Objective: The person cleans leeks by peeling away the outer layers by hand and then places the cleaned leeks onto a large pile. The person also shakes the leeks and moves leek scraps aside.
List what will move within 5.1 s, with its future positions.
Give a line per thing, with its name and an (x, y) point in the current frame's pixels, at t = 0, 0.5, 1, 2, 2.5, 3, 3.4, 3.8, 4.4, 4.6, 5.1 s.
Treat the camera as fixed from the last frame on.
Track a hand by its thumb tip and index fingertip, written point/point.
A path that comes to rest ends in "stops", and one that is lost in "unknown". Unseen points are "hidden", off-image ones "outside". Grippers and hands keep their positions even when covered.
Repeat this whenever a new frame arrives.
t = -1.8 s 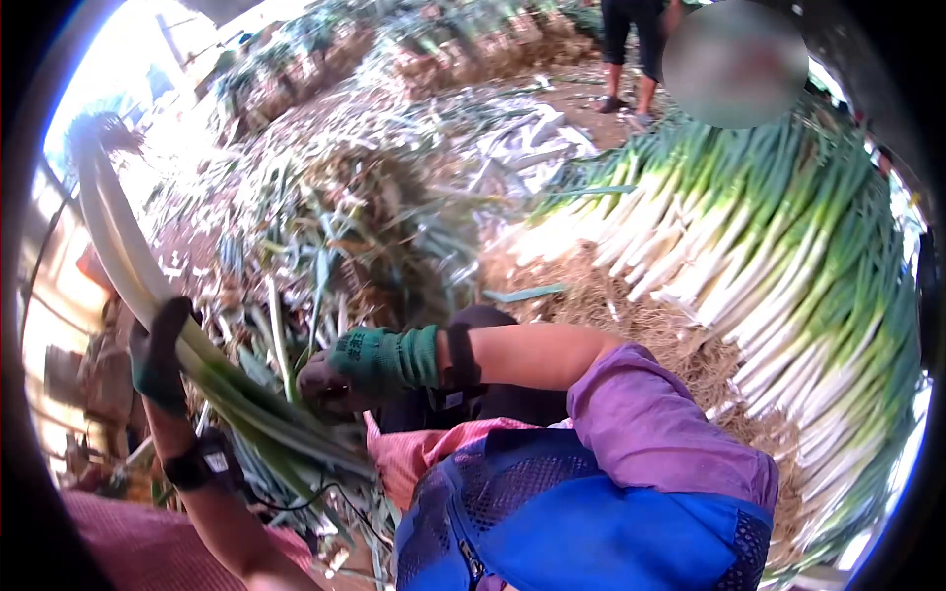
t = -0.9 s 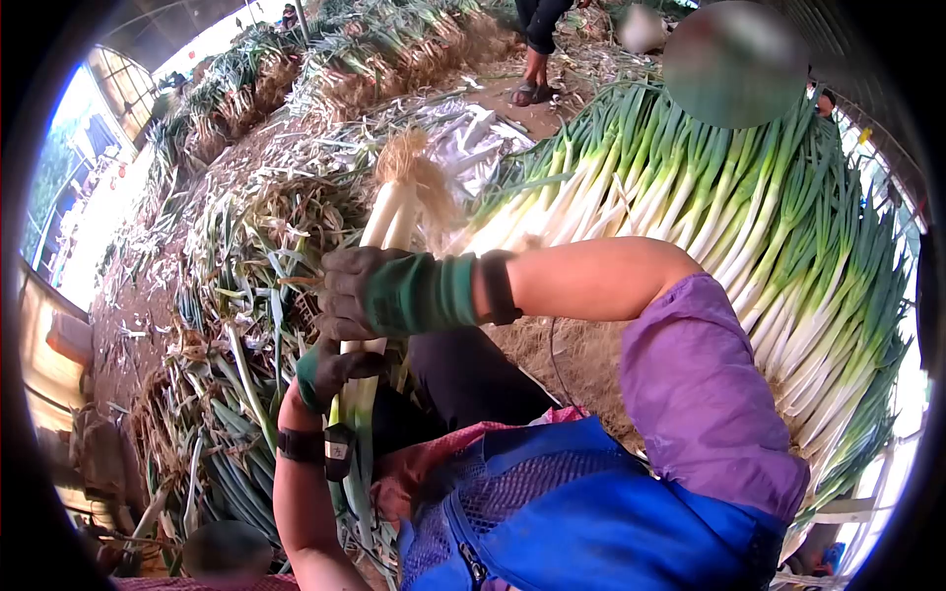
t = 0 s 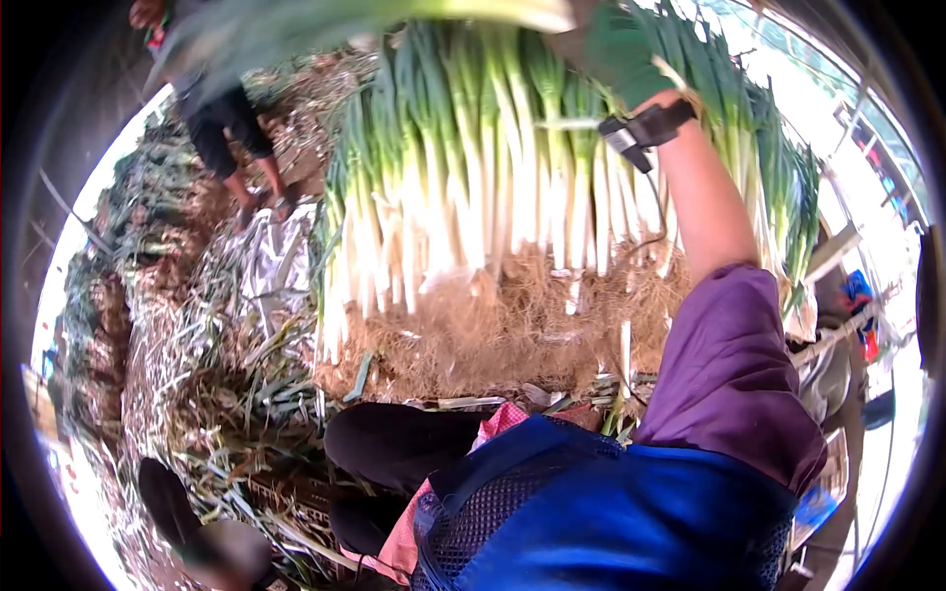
bunch of leeks: (503, 13) (720, 163) (725, 165) hidden hidden hidden hidden hidden hidden hidden hidden
single leek: hidden hidden hidden hidden outside (289, 585) (309, 578) outside (311, 585) (311, 575) (317, 581)
strip of leek peel: hidden hidden hidden hidden hidden hidden hidden hidden hidden (245, 461) (247, 285)
left hand: (169, 482)/(147, 458) (247, 423)/(237, 407) (274, 454)/(269, 442) (315, 515)/(309, 503) (313, 561)/(313, 561) (302, 582)/outside (324, 573)/(318, 577) (274, 586)/(266, 578) outside/(328, 564) (350, 580)/(342, 560) (352, 582)/(351, 574)
right hand: (549, 22)/outside (707, 182)/(733, 177) (714, 161)/(735, 163) (590, 419)/(591, 416) (349, 441)/(339, 435) (321, 476)/(310, 476) (318, 480)/(308, 481) (319, 493)/(309, 491) (185, 413)/(185, 409) (213, 445)/(210, 445) (251, 292)/(248, 296)

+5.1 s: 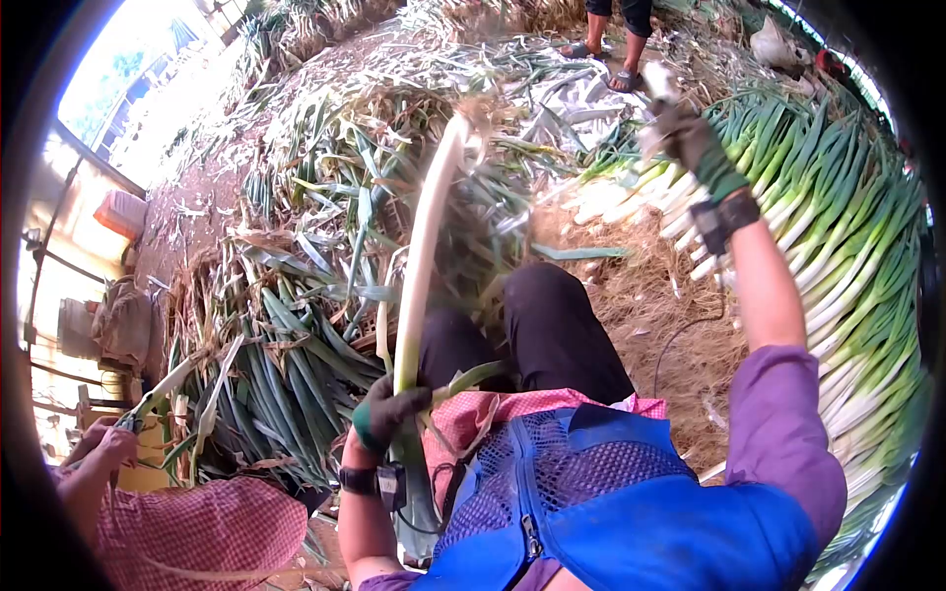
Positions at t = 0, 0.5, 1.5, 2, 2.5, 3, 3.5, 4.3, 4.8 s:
single leek: (406, 362) (398, 325) (425, 347) (417, 357) (298, 319) (369, 331) (562, 261) (870, 329) (872, 347)
strip of leek peel: (659, 111) (475, 260) (575, 177) (580, 155) (545, 244) hidden hidden hidden hidden
left hand: (425, 393)/(426, 383) (421, 351)/(425, 332) (439, 383)/(445, 363) (428, 388)/(435, 369) (311, 318)/(323, 320) (392, 338)/(389, 318) (480, 305)/(473, 255) (435, 322)/(427, 298) (437, 328)/(429, 311)
right hand: (657, 119)/(646, 116) (477, 265)/(474, 264) (575, 115)/(557, 126) (609, 105)/(600, 111) (544, 243)/(553, 230) (424, 231)/(384, 213) (611, 250)/(591, 222) (856, 323)/(863, 338) (861, 344)/(866, 358)

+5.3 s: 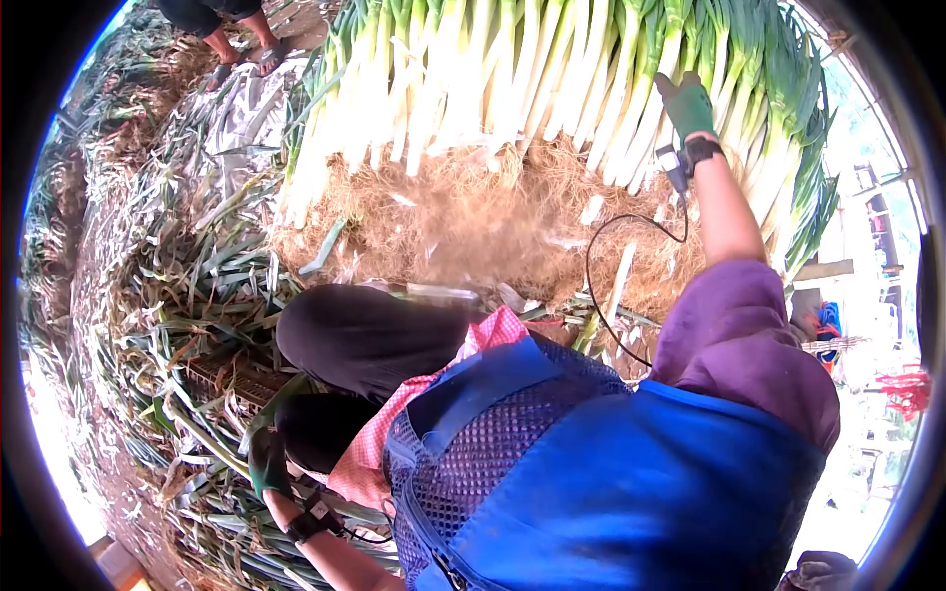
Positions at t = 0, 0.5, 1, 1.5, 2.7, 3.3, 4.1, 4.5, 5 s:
left hand: (276, 435)/(264, 428) (279, 431)/(267, 423) (271, 412)/(264, 405) (437, 146)/(432, 107) (514, 99)/(515, 56) (520, 111)/(520, 64) (245, 449)/(232, 443) (285, 468)/(279, 465) (237, 472)/(230, 477)
right hand: (660, 74)/(686, 80) (577, 219)/(577, 212) (612, 156)/(619, 168) (642, 9)/(685, 13) outside outside (430, 142)/(420, 126) (302, 362)/(282, 352) (290, 369)/(274, 365)

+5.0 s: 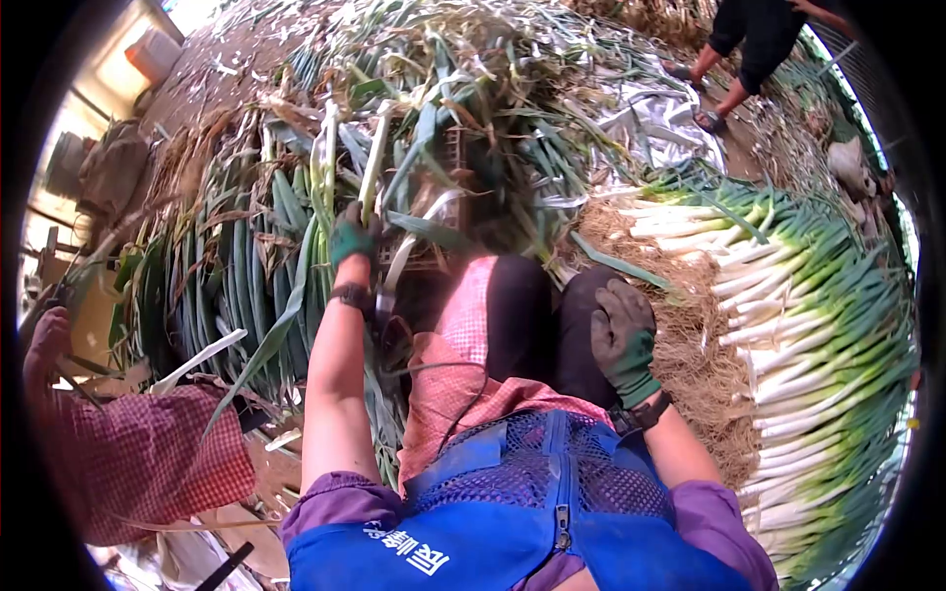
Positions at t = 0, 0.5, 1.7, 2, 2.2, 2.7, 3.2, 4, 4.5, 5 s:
pair of leeks: (367, 199) (331, 191) (364, 224) (367, 220) (406, 220) (474, 284) (445, 310) (429, 367) (451, 339) (448, 339)
handful of leek peels: hidden hidden hidden hidden hidden hidden hidden (711, 218) (585, 201) (600, 179)
left hand: (374, 217)/(359, 205) (366, 184)/(370, 176) (374, 238)/(369, 226) (384, 244)/(383, 225) (423, 248)/(426, 230) (473, 259)/(486, 273) (445, 327)/(459, 331) (434, 405)/(429, 384) (456, 373)/(434, 348) (447, 372)/(428, 346)
right hand: (604, 312)/(606, 295) (594, 301)/(594, 282) (595, 302)/(598, 284) (557, 303)/(563, 273) (501, 276)/(521, 215) (505, 256)/(510, 208) (627, 184)/(665, 155) (764, 162)/(752, 156) (601, 192)/(599, 164) (587, 178)/(589, 168)

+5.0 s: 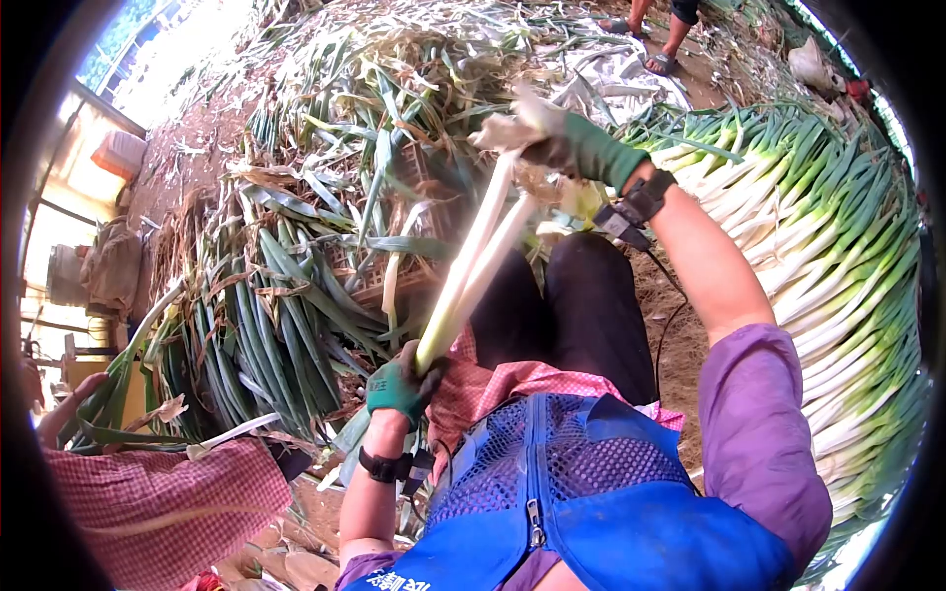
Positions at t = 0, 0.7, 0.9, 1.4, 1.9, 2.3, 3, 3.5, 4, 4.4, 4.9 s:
pair of leeks: (439, 337) (431, 341) (442, 340) (447, 339) (371, 314) (263, 270) (380, 333) (305, 298) (296, 224) (337, 219) (212, 220)
handful of leek peels: (532, 148) (589, 118) (549, 132) (539, 152) (634, 168) hidden hidden hidden hidden hidden hidden
left hand: (444, 368)/(423, 348) (437, 373)/(426, 356) (447, 373)/(434, 348) (450, 377)/(436, 342) (379, 339)/(375, 318) (280, 275)/(285, 269) (386, 344)/(399, 339) (316, 309)/(321, 292) (288, 225)/(310, 203) (348, 227)/(349, 204) (209, 175)/(216, 160)
right hand: (518, 151)/(521, 142) (578, 96)/(568, 95) (529, 146)/(522, 144) (541, 166)/(529, 157) (653, 145)/(644, 141) (664, 294)/(667, 282) (410, 102)/(391, 74) (563, 93)/(551, 78) (391, 301)/(370, 256) (376, 284)/(366, 267) (402, 303)/(395, 282)

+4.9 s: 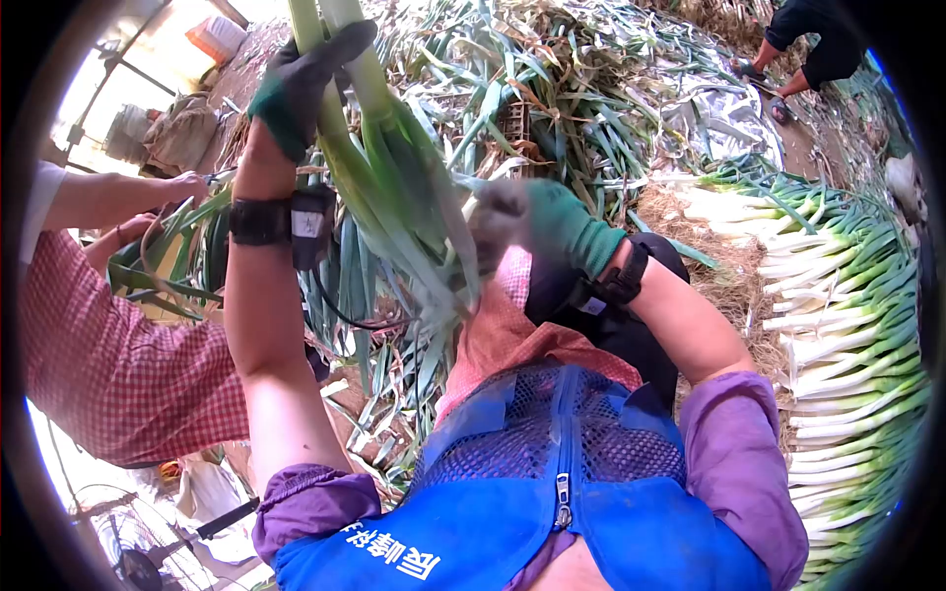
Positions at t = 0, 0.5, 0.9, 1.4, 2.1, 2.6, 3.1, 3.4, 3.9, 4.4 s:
pair of leeks: (343, 81) (331, 79) (370, 102) (636, 239) (900, 419) (859, 439) (859, 438) hidden hidden hidden
left hand: (360, 40)/(367, 33) (344, 29)/(342, 29) (383, 83)/(394, 70) (613, 290)/(616, 259) (638, 149)/(640, 115) (636, 225)/(639, 207) (624, 223)/(625, 212) (556, 189)/(555, 183) (445, 178)/(435, 175) (399, 204)/(377, 198)
right hand: (484, 227)/(483, 208) (480, 367)/(472, 355) (504, 201)/(478, 159) (655, 232)/(654, 221) (889, 410)/(891, 426) (854, 424)/(854, 458) (845, 421)/(849, 455) (843, 418)/(857, 436) (704, 285)/(706, 271) (629, 267)/(629, 252)

